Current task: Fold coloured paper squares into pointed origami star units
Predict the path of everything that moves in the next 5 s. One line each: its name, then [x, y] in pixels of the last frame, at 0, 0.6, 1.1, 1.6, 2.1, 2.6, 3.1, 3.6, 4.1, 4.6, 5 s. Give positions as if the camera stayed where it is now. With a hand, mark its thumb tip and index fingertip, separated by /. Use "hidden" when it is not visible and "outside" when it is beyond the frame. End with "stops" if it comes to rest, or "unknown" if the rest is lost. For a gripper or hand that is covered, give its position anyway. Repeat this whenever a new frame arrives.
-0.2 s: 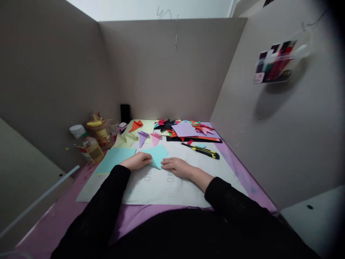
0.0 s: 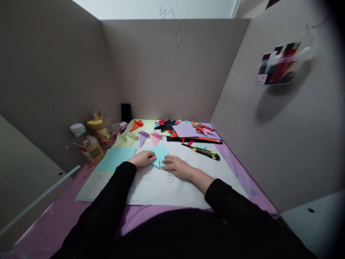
left hand: [157, 158]/[154, 162] [154, 157]/[154, 160] [154, 157]/[154, 160] [154, 156]/[153, 159] [154, 156]/[153, 159] [147, 156]/[144, 153] [153, 164]/[155, 150] [139, 157]/[143, 146] [163, 173]/[165, 160] [163, 173]/[165, 160] [161, 173]/[158, 149]
right hand: [167, 168]/[162, 170] [168, 168]/[161, 169] [167, 171]/[161, 171] [166, 171]/[157, 170] [167, 173]/[159, 173] [169, 176]/[162, 175] [167, 174]/[162, 173] [167, 175]/[163, 177] [169, 170]/[164, 171] [166, 170]/[162, 173] [167, 168]/[159, 164]

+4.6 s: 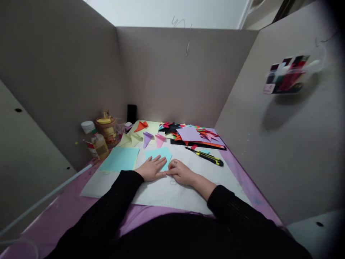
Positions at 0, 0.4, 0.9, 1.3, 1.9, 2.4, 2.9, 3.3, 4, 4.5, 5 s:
light blue folded origami paper: [161, 156] [161, 155] [163, 158] [164, 158] [165, 151] [165, 152] [166, 150] [166, 146] [164, 144] [157, 142] [156, 141]
left hand: [166, 175]/[169, 161] [164, 174]/[162, 150] [157, 153]/[156, 149] [156, 152]/[151, 159] [154, 155]/[157, 150] [154, 154]/[156, 151] [156, 154]/[156, 152] [156, 152]/[154, 153] [155, 149]/[149, 142] [164, 152]/[164, 151] [162, 151]/[160, 149]
right hand: [170, 172]/[165, 174] [170, 170]/[163, 165] [179, 156]/[179, 151] [178, 154]/[180, 157] [181, 152]/[181, 152] [182, 153]/[181, 152] [181, 153]/[181, 152] [181, 152]/[181, 153] [174, 156]/[176, 151] [164, 160]/[167, 156] [165, 161]/[168, 157]

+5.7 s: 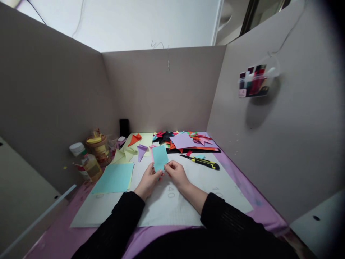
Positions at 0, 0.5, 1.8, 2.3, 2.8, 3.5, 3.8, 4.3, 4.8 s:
light blue folded origami paper: [160, 158] [159, 161] [162, 158] [162, 159] [157, 169] [174, 152] [167, 156] [164, 159] [161, 158]
left hand: [164, 170]/[162, 164] [159, 165]/[155, 160] [164, 170]/[158, 164] [159, 167]/[153, 162] [150, 161]/[144, 160] [163, 172]/[161, 177] [161, 169]/[160, 161] [166, 173]/[164, 160] [166, 173]/[166, 165]
right hand: [165, 165]/[168, 170] [163, 168]/[167, 172] [167, 164]/[169, 167] [162, 169]/[168, 173] [159, 179]/[163, 180] [171, 160]/[176, 165] [167, 164]/[171, 167] [165, 168]/[166, 169] [165, 167]/[168, 170]

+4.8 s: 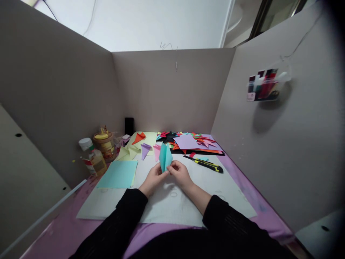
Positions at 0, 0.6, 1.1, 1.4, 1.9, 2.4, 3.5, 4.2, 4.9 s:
light blue folded origami paper: [165, 157] [161, 161] [164, 163] stops
left hand: [169, 171]/[170, 165] [163, 168]/[158, 162] [161, 171]/[158, 161] [157, 173]/[153, 161] [155, 184]/[166, 182] [158, 184]/[164, 182] [160, 176]/[160, 179] [160, 176]/[159, 179] [162, 178]/[167, 175]
right hand: [168, 166]/[172, 169] [170, 174]/[162, 169] [169, 175]/[162, 175] [169, 178]/[162, 176] [173, 176]/[165, 177] [172, 174]/[170, 175] [169, 164]/[173, 167] [168, 164]/[172, 165] [172, 160]/[174, 160]

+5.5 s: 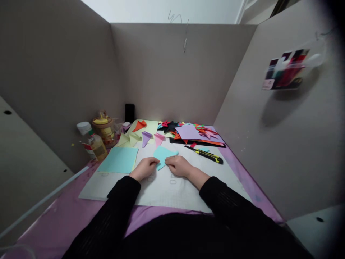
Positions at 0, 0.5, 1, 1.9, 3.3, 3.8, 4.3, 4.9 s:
left hand: [156, 163]/[160, 163] [158, 169]/[160, 163] [161, 166]/[158, 162] [160, 174]/[163, 170] [161, 155]/[158, 146] [151, 163]/[154, 161] [152, 164]/[153, 168] [156, 159]/[155, 162]

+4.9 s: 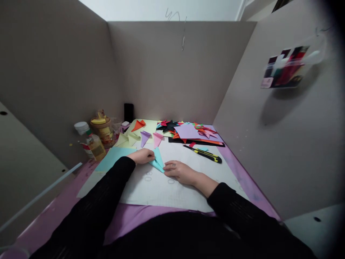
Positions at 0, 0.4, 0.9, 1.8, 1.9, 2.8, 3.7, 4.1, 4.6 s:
right hand: [169, 175]/[164, 177] [169, 172]/[161, 170] [167, 174]/[162, 174] [171, 171]/[163, 171] [171, 171]/[162, 170] [171, 173]/[164, 175] [168, 174]/[163, 176] [168, 174]/[163, 176] [170, 178]/[165, 181]

